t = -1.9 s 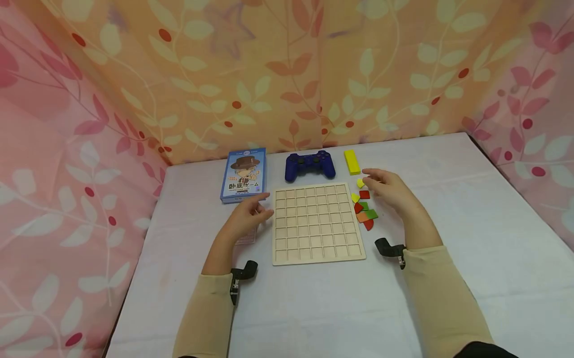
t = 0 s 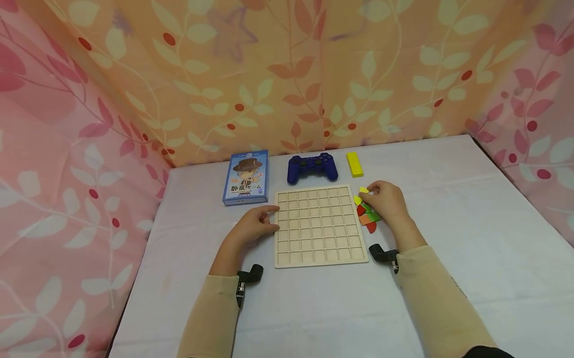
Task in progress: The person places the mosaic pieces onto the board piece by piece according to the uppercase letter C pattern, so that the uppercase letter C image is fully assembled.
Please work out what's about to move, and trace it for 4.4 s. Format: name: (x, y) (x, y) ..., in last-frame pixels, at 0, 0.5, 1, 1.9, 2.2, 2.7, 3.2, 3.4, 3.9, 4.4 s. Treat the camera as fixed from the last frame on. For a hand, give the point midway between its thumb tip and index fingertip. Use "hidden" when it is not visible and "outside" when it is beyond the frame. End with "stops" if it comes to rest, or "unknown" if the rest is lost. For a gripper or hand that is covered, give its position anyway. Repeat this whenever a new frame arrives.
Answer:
yellow quarter-circle mosaic piece: (364, 190) (366, 191) (368, 192) (371, 192) (371, 192) (369, 191) (372, 190) (373, 189) (376, 188) (367, 180)
right hand: (365, 193) (367, 195) (374, 187) (370, 193) (372, 192) (372, 192) (367, 188) (369, 188) (373, 188) (363, 179)

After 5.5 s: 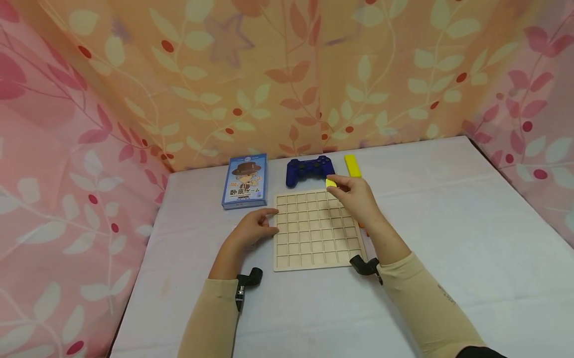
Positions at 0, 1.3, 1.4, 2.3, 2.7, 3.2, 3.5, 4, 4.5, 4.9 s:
yellow quarter-circle mosaic piece: (330, 183) (309, 201) (310, 204) (316, 212) (318, 210) (323, 203) stops
right hand: (326, 182) (307, 211) (309, 210) (312, 215) (315, 210) (324, 200) (323, 204) (323, 205) (322, 202) (328, 188)

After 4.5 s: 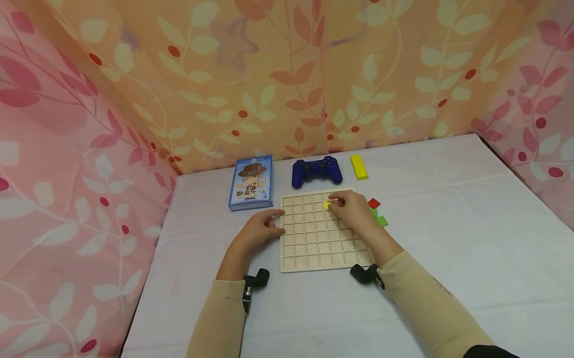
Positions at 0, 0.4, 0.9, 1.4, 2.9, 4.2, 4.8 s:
red square mosaic piece: (374, 203) (374, 203) (374, 203) (374, 203) (380, 200) (352, 173) (326, 181)
right hand: (328, 202) (333, 188) (353, 175) (379, 171) (382, 202) (356, 176) (327, 183)

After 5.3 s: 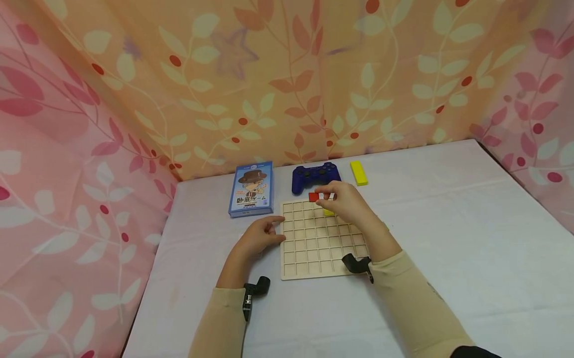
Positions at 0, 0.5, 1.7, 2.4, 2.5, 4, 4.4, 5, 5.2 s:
red square mosaic piece: (314, 197) (317, 208) (318, 213) stops
yellow quarter-circle mosaic piece: (364, 211) (364, 211) (364, 211) (364, 211) (364, 211) (365, 209) (365, 207) (363, 194) (359, 186)
right hand: (315, 198) (318, 208) (319, 203) (344, 186) (348, 185) (365, 210) (367, 208) (366, 193) (362, 186)

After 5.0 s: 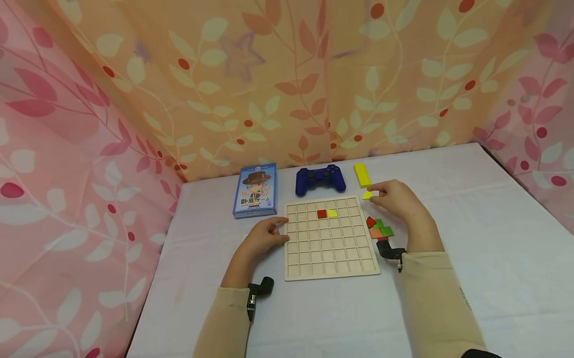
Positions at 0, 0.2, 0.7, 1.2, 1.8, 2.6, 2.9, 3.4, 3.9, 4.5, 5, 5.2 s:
yellow quarter-circle mosaic piece: (367, 196) (363, 188) (343, 185) (314, 198) (309, 204) (312, 215) stops
right hand: (369, 195) (366, 188) (345, 185) (315, 198) (309, 204) (312, 215) (312, 216) (312, 217) (313, 216) (313, 205) (329, 194) (339, 190)

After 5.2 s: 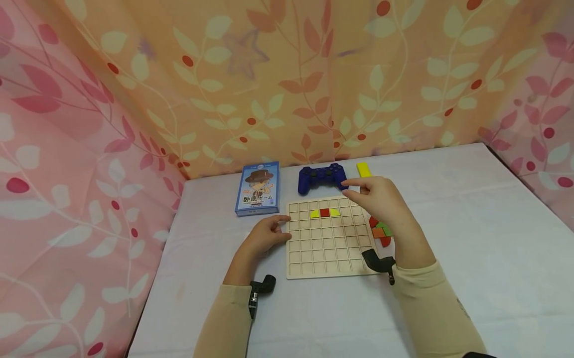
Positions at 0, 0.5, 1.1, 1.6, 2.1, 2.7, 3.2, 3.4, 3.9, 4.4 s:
green square mosaic piece: (387, 231) (387, 231) (387, 231) (389, 231) (393, 220) (394, 192) (391, 184) (384, 183) (368, 174) (342, 182)
right hand: (342, 190) (371, 186) (391, 221) (394, 234) (399, 222) (401, 193) (397, 184) (391, 183) (372, 176) (346, 183)

